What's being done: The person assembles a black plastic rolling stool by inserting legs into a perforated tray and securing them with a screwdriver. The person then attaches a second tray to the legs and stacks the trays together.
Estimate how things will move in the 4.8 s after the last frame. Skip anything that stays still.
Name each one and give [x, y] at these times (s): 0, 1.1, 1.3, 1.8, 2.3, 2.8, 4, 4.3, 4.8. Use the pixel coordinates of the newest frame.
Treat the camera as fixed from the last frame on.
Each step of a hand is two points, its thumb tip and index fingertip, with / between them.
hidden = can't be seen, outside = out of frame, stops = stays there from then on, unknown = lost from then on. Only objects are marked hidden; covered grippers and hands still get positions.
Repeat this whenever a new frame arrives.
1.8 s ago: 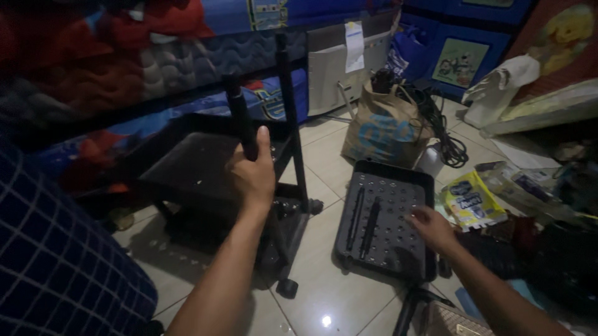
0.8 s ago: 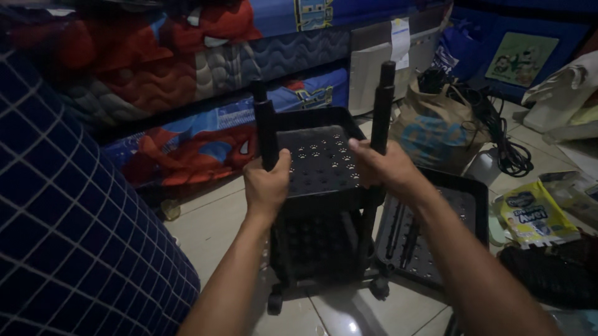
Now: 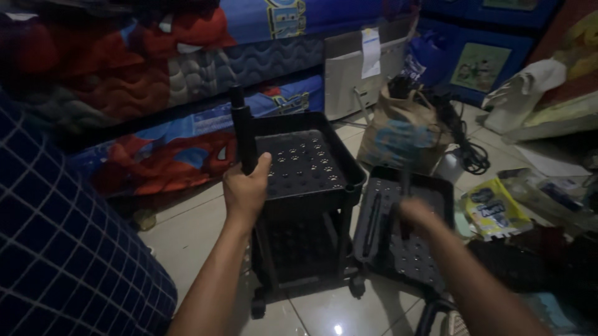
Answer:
black perforated tray: [299, 163] [297, 160] [298, 159] [294, 158] [277, 162] [295, 160] [288, 165] [285, 163] [280, 160]
black tray with caster wheels: [304, 250] [303, 252] [303, 252] [303, 252] [303, 252] [303, 252] [303, 252] [310, 237] [308, 237]
black plastic leg: [406, 191] [407, 231] stops
black plastic leg: [245, 142] [242, 145] [244, 141] [221, 122] [304, 127] [417, 233] [383, 234] stops
black plastic leg: [345, 233] [342, 249] [342, 249] [342, 249] [342, 249] [342, 249] [335, 217] [333, 208] [328, 205]
left hand: [266, 155]/[263, 177] [273, 157]/[262, 174] [262, 142]/[266, 157] [248, 120]/[251, 138] [326, 132]/[324, 159] [357, 200]/[335, 188] [363, 194]/[342, 192] [351, 188]/[330, 191] [347, 177]/[328, 182]
right hand: [397, 207]/[395, 212] [306, 200]/[318, 193] [304, 200]/[316, 193] [299, 199]/[311, 191] [334, 173]/[329, 161] [419, 239]/[419, 241] [318, 219]/[321, 204] [314, 224]/[312, 217] [311, 219]/[311, 222]

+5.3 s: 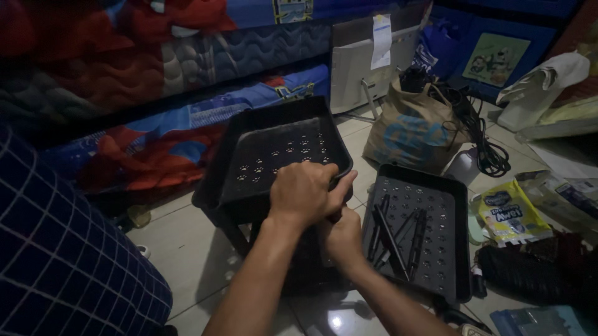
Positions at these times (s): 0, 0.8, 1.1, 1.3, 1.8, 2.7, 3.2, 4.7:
black perforated tray: [278, 159] [279, 160] [283, 152] [288, 153] [282, 155] [296, 151] [304, 156] [277, 150]
black tray with caster wheels: [304, 266] [304, 271] [313, 262] [318, 265] [308, 266] [290, 261] [316, 253] [292, 240]
black plastic leg: [336, 229] [340, 242] [346, 227] [357, 230] [346, 232] [342, 246] [357, 232] [302, 222]
black plastic leg: hidden hidden hidden hidden hidden [254, 254] [285, 255] [284, 245]
left hand: [355, 176]/[333, 182] [356, 184]/[334, 188] [358, 183]/[332, 191] [359, 189]/[332, 196] [359, 183]/[334, 188] [297, 201]/[274, 192] [322, 198]/[295, 204] [312, 169]/[283, 181]
right hand: [316, 209]/[317, 209] [318, 236]/[311, 221] [319, 218]/[319, 224] [317, 235]/[312, 219] [334, 217]/[333, 199] [334, 220]/[350, 210] [265, 237]/[274, 214] [269, 245]/[273, 228]

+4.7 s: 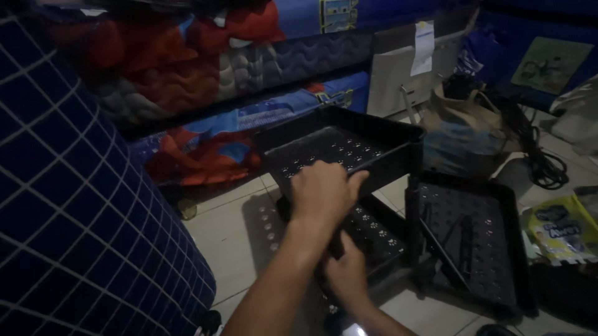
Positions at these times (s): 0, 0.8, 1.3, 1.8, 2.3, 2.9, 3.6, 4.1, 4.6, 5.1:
black perforated tray: [336, 157] [316, 169] [320, 179] [335, 176] [328, 163] [336, 164] [336, 160] [326, 159] [312, 159] [324, 160]
black tray with caster wheels: [364, 238] [328, 246] [367, 232] [376, 232] [378, 225] [375, 244] [369, 241] [369, 242] [353, 232] [369, 231]
black plastic leg: [413, 215] [404, 227] [339, 283] [342, 290] [358, 265] [350, 271] [343, 263] [349, 278] [344, 255] [344, 256]
black plastic leg: [335, 247] [253, 241] [252, 236] [268, 231] [268, 235] [264, 226] [258, 220] [247, 229] [248, 228] [255, 223]
left hand: [370, 176]/[340, 186] [277, 217]/[257, 219] [370, 217]/[356, 214] [372, 248]/[353, 242] [382, 212]/[358, 228] [390, 214]/[362, 228] [389, 194]/[359, 212] [386, 198]/[352, 220] [371, 177]/[345, 198] [371, 181]/[343, 201]
right hand: [321, 246]/[324, 230] [385, 211]/[387, 208] [318, 308]/[326, 251] [311, 270]/[315, 251] [337, 259]/[328, 247] [331, 266]/[328, 264] [325, 249]/[322, 249] [331, 271]/[329, 275] [320, 249]/[323, 253] [323, 257]/[330, 262]

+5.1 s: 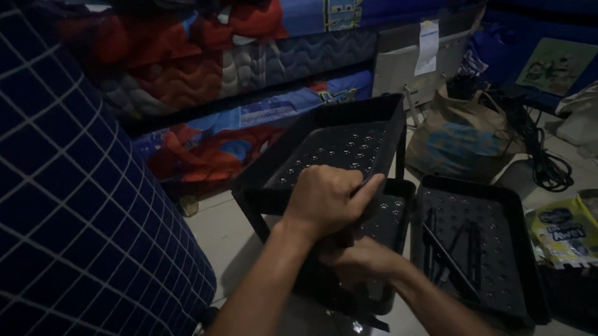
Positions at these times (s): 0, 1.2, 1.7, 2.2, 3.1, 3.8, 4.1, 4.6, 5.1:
black perforated tray: [327, 157] [347, 166] [348, 163] [342, 158] [327, 152] [356, 157] [369, 131] [467, 91] [540, 160]
black tray with caster wheels: [374, 231] [381, 238] [366, 243] [378, 239] [364, 239] [376, 249] [353, 229] [366, 233] [366, 233]
black plastic leg: [348, 257] [372, 261] [418, 237] [428, 222] [419, 214] [446, 243] [426, 268] [426, 268] [415, 270]
black plastic leg: [255, 222] [283, 230] [315, 246] [345, 262] [340, 241] [338, 259] [341, 272] hidden hidden
black plastic leg: [401, 154] [411, 144] hidden hidden hidden hidden hidden hidden [400, 143]
left hand: [377, 179]/[347, 200] [390, 228]/[355, 227] [349, 227]/[339, 222] [378, 200]/[358, 206] [361, 178]/[342, 182] [362, 174]/[342, 183] [343, 131]/[321, 149] [411, 146]/[376, 154] [488, 232]/[473, 201]
right hand: [326, 257]/[333, 263] [358, 259]/[356, 263] [400, 234]/[433, 231] [331, 249]/[331, 236] [323, 230]/[325, 225] [317, 242]/[325, 251] [323, 264]/[327, 271] [547, 177]/[459, 151] [586, 217]/outside

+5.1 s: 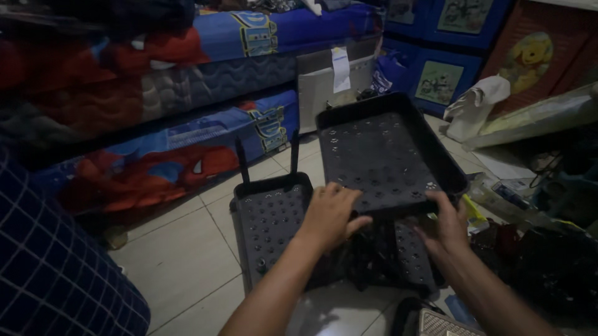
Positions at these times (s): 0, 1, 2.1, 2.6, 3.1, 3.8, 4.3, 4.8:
black perforated tray: [385, 159] [384, 228] [390, 222] stops
black tray with caster wheels: [273, 229] [273, 229] [269, 233] [261, 236] [268, 254] [275, 259] [274, 259] [278, 246]
black plastic leg: [316, 260] [319, 264] [312, 245] [297, 247] [307, 238] [363, 231] [327, 232] [327, 232]
black plastic leg: hidden [236, 287] [217, 247] [206, 251] [218, 308] [218, 308] [222, 311] [221, 282]
black plastic leg: [294, 152] [294, 152] [301, 156] [299, 157] [295, 170] stops
black plastic leg: [242, 161] [242, 161] [250, 157] [246, 157] [237, 174] stops
left hand: [368, 219]/[357, 196] [335, 250]/[324, 260] [331, 228]/[321, 241] [319, 223]/[315, 233] [314, 194]/[313, 209] [238, 282]/[237, 269] [255, 294]/[240, 314] [249, 257]/[244, 278]
right hand: [430, 197]/[442, 191] [430, 262]/[430, 266] [304, 302]/[308, 280] [300, 302]/[305, 272] [305, 310]/[315, 267] [344, 268]/[364, 240] outside/[262, 315] [268, 310]/[267, 299]

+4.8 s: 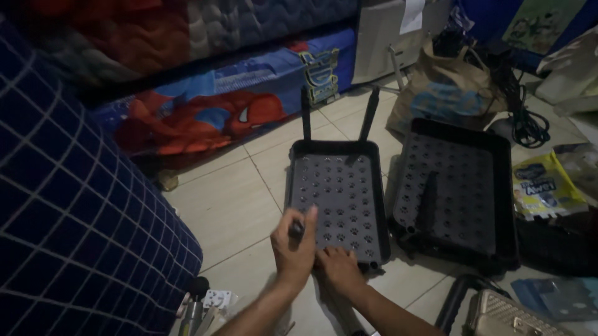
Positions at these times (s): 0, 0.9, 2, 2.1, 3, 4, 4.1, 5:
black tray with caster wheels: [336, 203] [332, 212] [287, 208] [285, 209] [283, 209] [280, 231] [280, 232] [294, 214]
black plastic leg: [296, 238] [460, 213] [448, 210] stops
black plastic leg: [369, 115] [369, 115] [352, 205] [343, 221] [431, 177] [412, 180] stops
black plastic leg: [306, 115] [306, 115] [346, 142] [352, 154] [351, 163] [353, 201] [354, 199] [369, 185]
left hand: [313, 211]/[305, 233] [374, 287]/[356, 263] [258, 257]/[272, 233] [299, 253]/[302, 237] [332, 267]/[324, 262] [333, 272]/[334, 245] [333, 270]/[333, 244] [325, 262]/[333, 244]
right hand: [318, 264]/[316, 253] [412, 210]/[431, 195] [335, 196]/[339, 204] [324, 207]/[333, 223] [413, 175]/[426, 179] [338, 212]/[345, 215] [337, 206]/[346, 214] [346, 193]/[351, 198]

